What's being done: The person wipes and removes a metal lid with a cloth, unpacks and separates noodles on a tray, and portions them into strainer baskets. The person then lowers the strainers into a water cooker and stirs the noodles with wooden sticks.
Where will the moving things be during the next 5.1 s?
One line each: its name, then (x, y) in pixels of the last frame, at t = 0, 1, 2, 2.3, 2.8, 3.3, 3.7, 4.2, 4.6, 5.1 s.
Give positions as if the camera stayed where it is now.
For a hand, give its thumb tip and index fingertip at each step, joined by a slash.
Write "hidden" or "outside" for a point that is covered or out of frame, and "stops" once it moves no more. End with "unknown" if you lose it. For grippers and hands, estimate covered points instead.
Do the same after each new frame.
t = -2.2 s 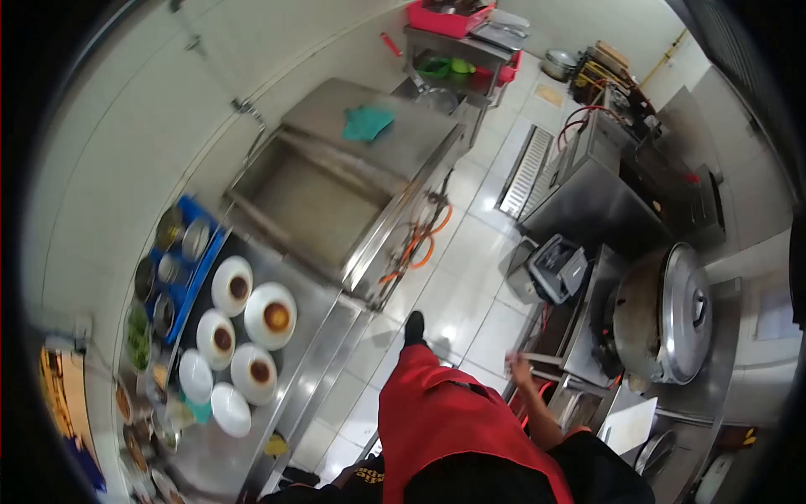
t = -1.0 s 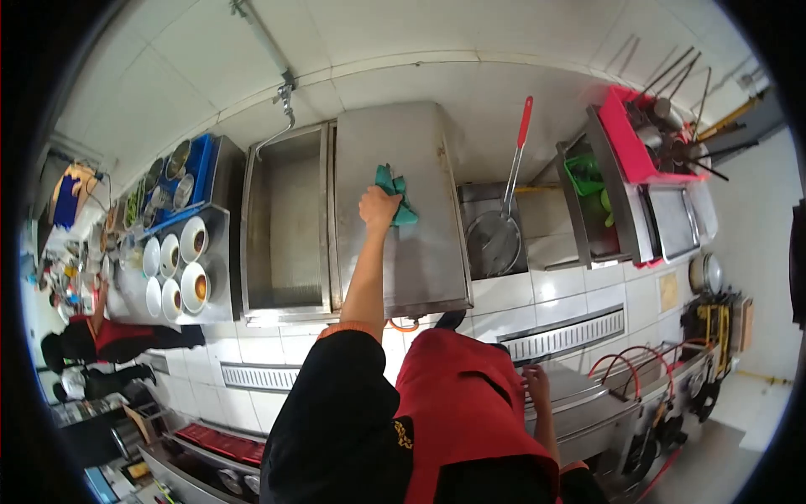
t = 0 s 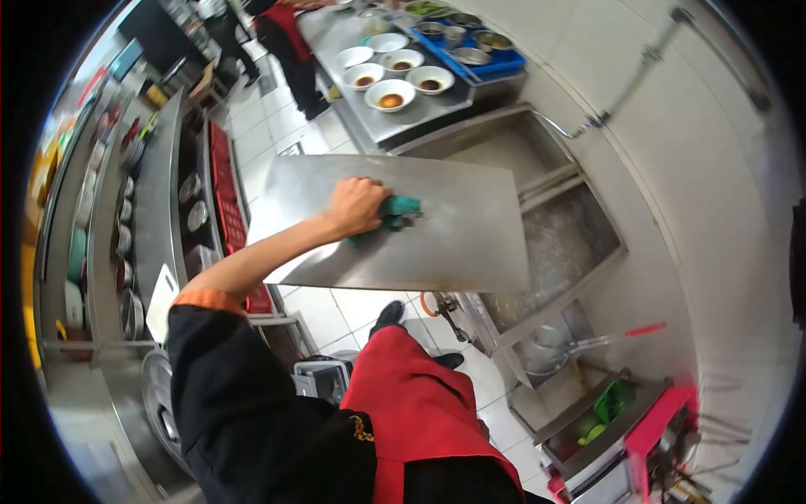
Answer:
rectangular metal lid: (397, 224) (318, 160) hidden hidden hidden hidden hidden hidden hidden hidden
teal cloth: (395, 212) (311, 143) hidden hidden hidden hidden hidden hidden hidden hidden
left hand: (373, 214)/(383, 195) (304, 132)/(300, 134) (372, 132)/(373, 134) (372, 136)/(372, 136) (337, 162)/(339, 165) (417, 319)/(409, 319) (492, 392)/(484, 388) (603, 492)/(605, 485) (689, 492)/(688, 486) outside
right hand: (472, 420)/(471, 417) (401, 293)/(406, 295) (362, 323)/(369, 328) (387, 322)/(394, 326) (408, 336)/(414, 337) (474, 425)/(471, 424) (557, 501)/(558, 499) outside (680, 500)/(689, 491) outside/(666, 503)

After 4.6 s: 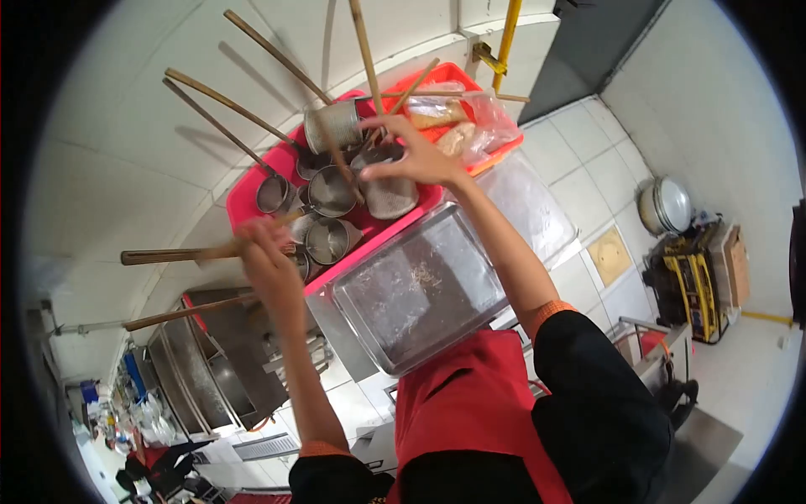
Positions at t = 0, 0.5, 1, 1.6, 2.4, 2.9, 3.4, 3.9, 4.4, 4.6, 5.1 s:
clear bag of pale noodles: (461, 139) (461, 143) (435, 90) (438, 106) (441, 125) (410, 168) (455, 129) (437, 144) stops
clear bag of yellow noodles with white label: (435, 108) (435, 108) (435, 108) (435, 108) (435, 108) (435, 108) (435, 108) (432, 99) (476, 14) (489, 73) (442, 314)
left hand: (261, 221)/(268, 218) (348, 248)/(345, 255) (448, 147)/(414, 126) (408, 109)/(430, 96) (428, 141)/(448, 120) (422, 165)/(438, 145) (450, 133)/(418, 132) (483, 140)/(478, 118) (486, 112)/(447, 101) (488, 117)/(434, 111) (423, 322)/(416, 330)
right hand: (368, 159)/(379, 109) (482, 135)/(476, 123) (434, 47)/(430, 55) (516, 62)/(492, 58) (517, 95)/(507, 97) (514, 181)/(506, 162) (497, 143)/(488, 127) (447, 66)/(442, 64) outside (500, 4)/(484, 11) (462, 306)/(452, 302)

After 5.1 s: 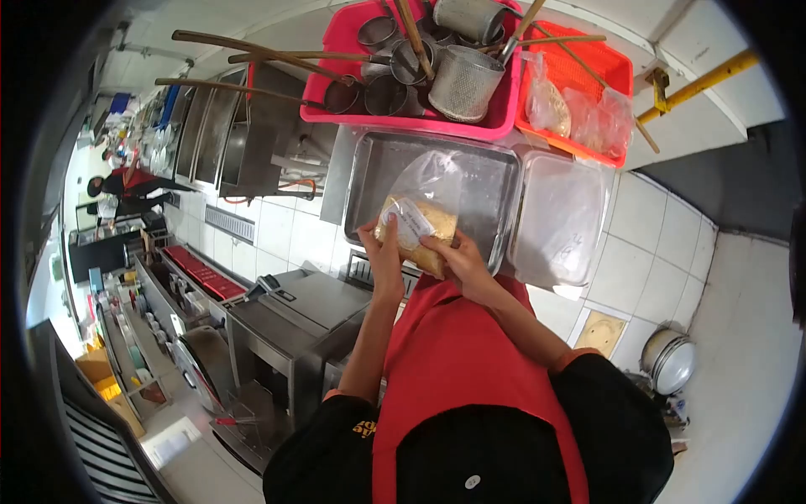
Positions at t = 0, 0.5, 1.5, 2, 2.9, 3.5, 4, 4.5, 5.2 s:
clear bag of yellow noodles with white label: (419, 227) (394, 223) (396, 220) (383, 221) (378, 214) (381, 210) (380, 208) stops
left hand: (389, 215)/(383, 217) (366, 207)/(359, 205) (364, 203)/(363, 209) (352, 191)/(345, 201) (355, 188)/(341, 194) (359, 173)/(348, 180) (363, 174)/(348, 180) (355, 173)/(338, 180) (344, 168)/(339, 173)
right hand: (430, 233)/(430, 224) (390, 239)/(391, 231) (407, 232)/(412, 225) (407, 227)/(411, 222) (402, 229)/(409, 230) (407, 223)/(400, 210) (413, 230)/(404, 219) (402, 234)/(395, 224) (399, 232)/(427, 207)

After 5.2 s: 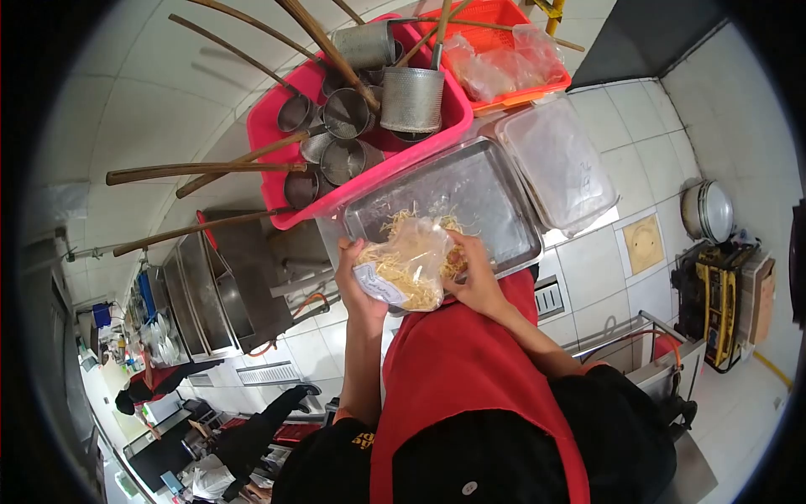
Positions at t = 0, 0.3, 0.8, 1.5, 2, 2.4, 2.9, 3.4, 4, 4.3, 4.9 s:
clear bag of yellow noodles with white label: (403, 266) (370, 272) (356, 273) (346, 301) (502, 138) (498, 10) (497, 42) stops
clump of yellow noodles: (452, 257) (440, 257) (432, 254) (424, 259) (424, 259) (444, 253) (431, 253) (485, 219) (472, 226) (470, 252) (490, 242)
clump of yellow noodles: (403, 224) (403, 224) (403, 224) (403, 224) (403, 224) (420, 239) (407, 236) (402, 238) (413, 207) (419, 200) (417, 201)
left hand: (355, 240)/(353, 248) (316, 247)/(330, 250) (301, 257)/(314, 256) (304, 286)/(316, 276) (351, 203)/(351, 186) (419, 277)/(409, 226) (401, 245)/(386, 215) (386, 247)/(389, 214) (392, 276)/(365, 259) (425, 220)/(428, 194) (410, 213)/(421, 189)
right hand: (443, 269)/(452, 228) (433, 260)/(441, 207) (391, 257)/(381, 242) (408, 214)/(414, 203) (494, 156)/(508, 126) outside (442, 262)/(438, 225) (428, 248)/(415, 215) (464, 204)/(448, 169) (485, 243)/(466, 224) (494, 246)/(480, 225)

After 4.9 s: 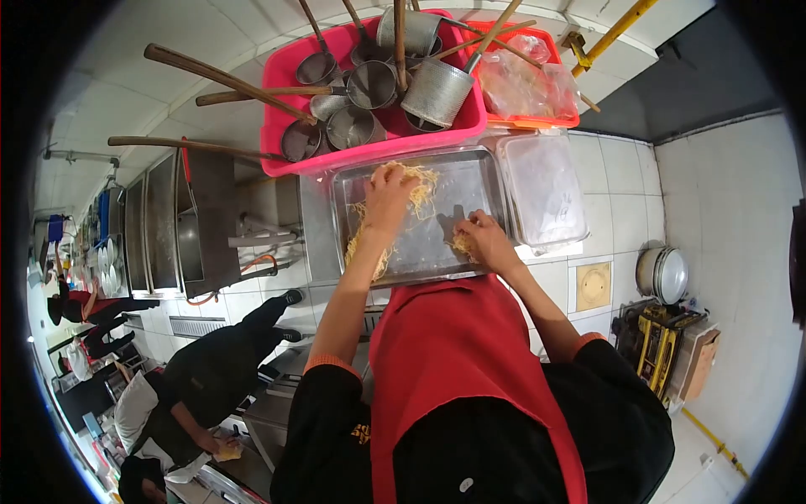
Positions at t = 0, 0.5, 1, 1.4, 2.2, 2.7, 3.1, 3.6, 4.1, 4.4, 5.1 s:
clump of yellow noodles: (409, 185) (406, 190) (435, 185) (430, 193) (426, 198) (452, 174) (438, 169) (441, 187) (465, 184) stops
clump of yellow noodles: (364, 252) (364, 252) (357, 252) (368, 249) (374, 251) (374, 251) (374, 251) (382, 251) (369, 239) (376, 242) (380, 235)
left hand: (400, 195)/(416, 175) (403, 205)/(391, 170) (349, 248)/(347, 233) (371, 259)/(364, 234) (426, 198)/(408, 170) (440, 180)/(419, 166) (430, 193)/(416, 176) (382, 248)/(370, 237) (364, 257)/(365, 233) (364, 253)/(356, 230) (367, 253)/(358, 232)
right hand: (468, 246)/(461, 224) (423, 202)/(409, 180) (449, 190)/(447, 167) (448, 197)/(434, 169) (450, 198)/(436, 173) (453, 185)/(445, 172) (434, 180)/(430, 165) (444, 196)/(430, 168) (437, 192)/(422, 176) (394, 237)/(391, 230) (384, 236)/(370, 220)

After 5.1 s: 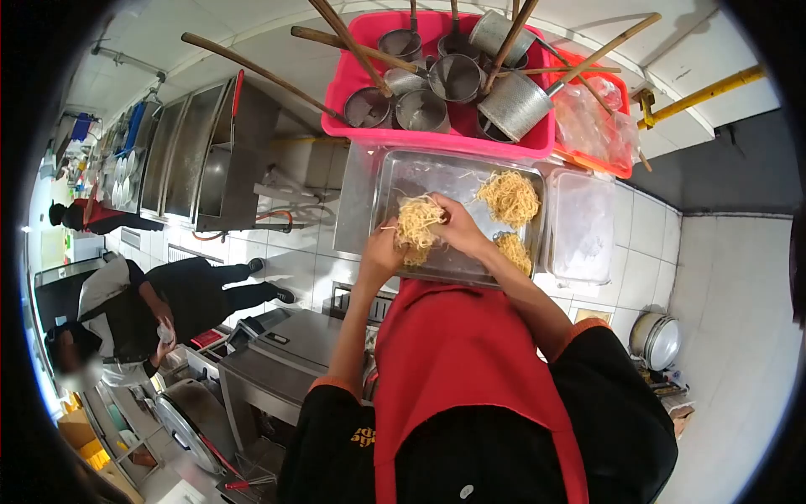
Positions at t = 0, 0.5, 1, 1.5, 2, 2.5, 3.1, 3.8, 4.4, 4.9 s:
clump of yellow noodles: (511, 253) (511, 253) (511, 253) (511, 253) (483, 259) (484, 250) (480, 243) (477, 254) (473, 249) (482, 256)
left hand: (403, 238)/(401, 215) (404, 235)/(391, 206) (407, 218)/(401, 204) (395, 232)/(403, 204) (478, 240)/(479, 223) (483, 253)/(486, 237) (483, 258)/(487, 238) (479, 253)/(470, 244) (489, 237)/(471, 238) (495, 249)/(489, 232)
right hand: (425, 227)/(417, 206) (442, 228)/(430, 207) (426, 227)/(426, 207) (472, 232)/(472, 206) (501, 267)/(497, 241) (500, 258)/(504, 243) (513, 253)/(506, 236) (497, 258)/(500, 244) (495, 253)/(494, 234) (506, 262)/(507, 252)

